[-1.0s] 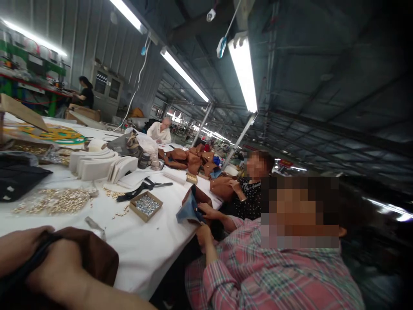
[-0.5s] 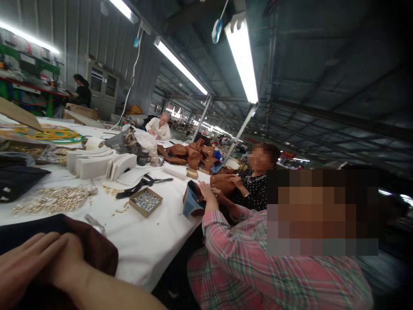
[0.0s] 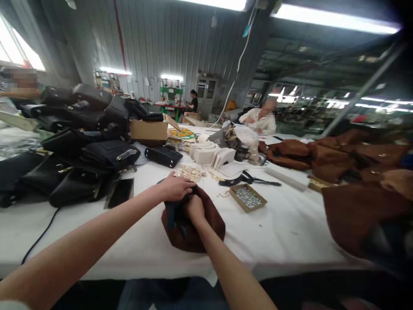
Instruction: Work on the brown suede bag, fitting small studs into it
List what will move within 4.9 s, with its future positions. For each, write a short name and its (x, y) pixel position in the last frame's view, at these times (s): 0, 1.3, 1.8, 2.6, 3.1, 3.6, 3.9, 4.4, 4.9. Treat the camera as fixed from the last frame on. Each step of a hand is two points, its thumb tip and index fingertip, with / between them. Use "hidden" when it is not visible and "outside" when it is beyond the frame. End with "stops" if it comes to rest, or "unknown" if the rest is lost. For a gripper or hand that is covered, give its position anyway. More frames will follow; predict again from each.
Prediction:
brown suede bag with blue lining: (192, 222) (194, 221) (190, 224) (193, 227) (195, 233) (197, 238) (210, 238) (227, 240) (243, 243)
right hand: (187, 203)/(185, 204) (186, 192)/(185, 193) (182, 199)/(180, 197) (186, 203)/(183, 202) (186, 203)/(181, 203) (194, 207)/(191, 206) (215, 224)/(211, 211) unknown

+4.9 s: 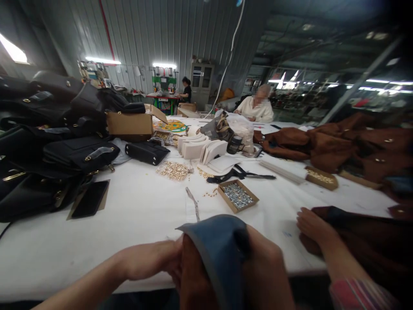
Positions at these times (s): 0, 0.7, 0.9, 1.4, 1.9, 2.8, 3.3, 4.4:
brown suede bag with blue lining: (213, 265) (192, 251) (193, 253) (193, 260) (189, 283) (185, 309) (189, 307) outside
small gold stud: hidden hidden hidden hidden (197, 239) (194, 262) (196, 262) (191, 266)
left hand: (191, 244)/(197, 276) (207, 199)/(205, 192) (205, 195)/(204, 192) (198, 191)/(204, 194) (196, 234)/(194, 240) (195, 267)/(196, 258) (195, 263)/(199, 259) (186, 270)/(197, 269)
right hand: (225, 238)/(221, 231) (209, 228)/(204, 226) (207, 229)/(203, 225) (207, 229)/(203, 227) (203, 267)/(201, 243) (205, 282)/(200, 266) (209, 276)/(201, 264) (207, 275)/(197, 265)

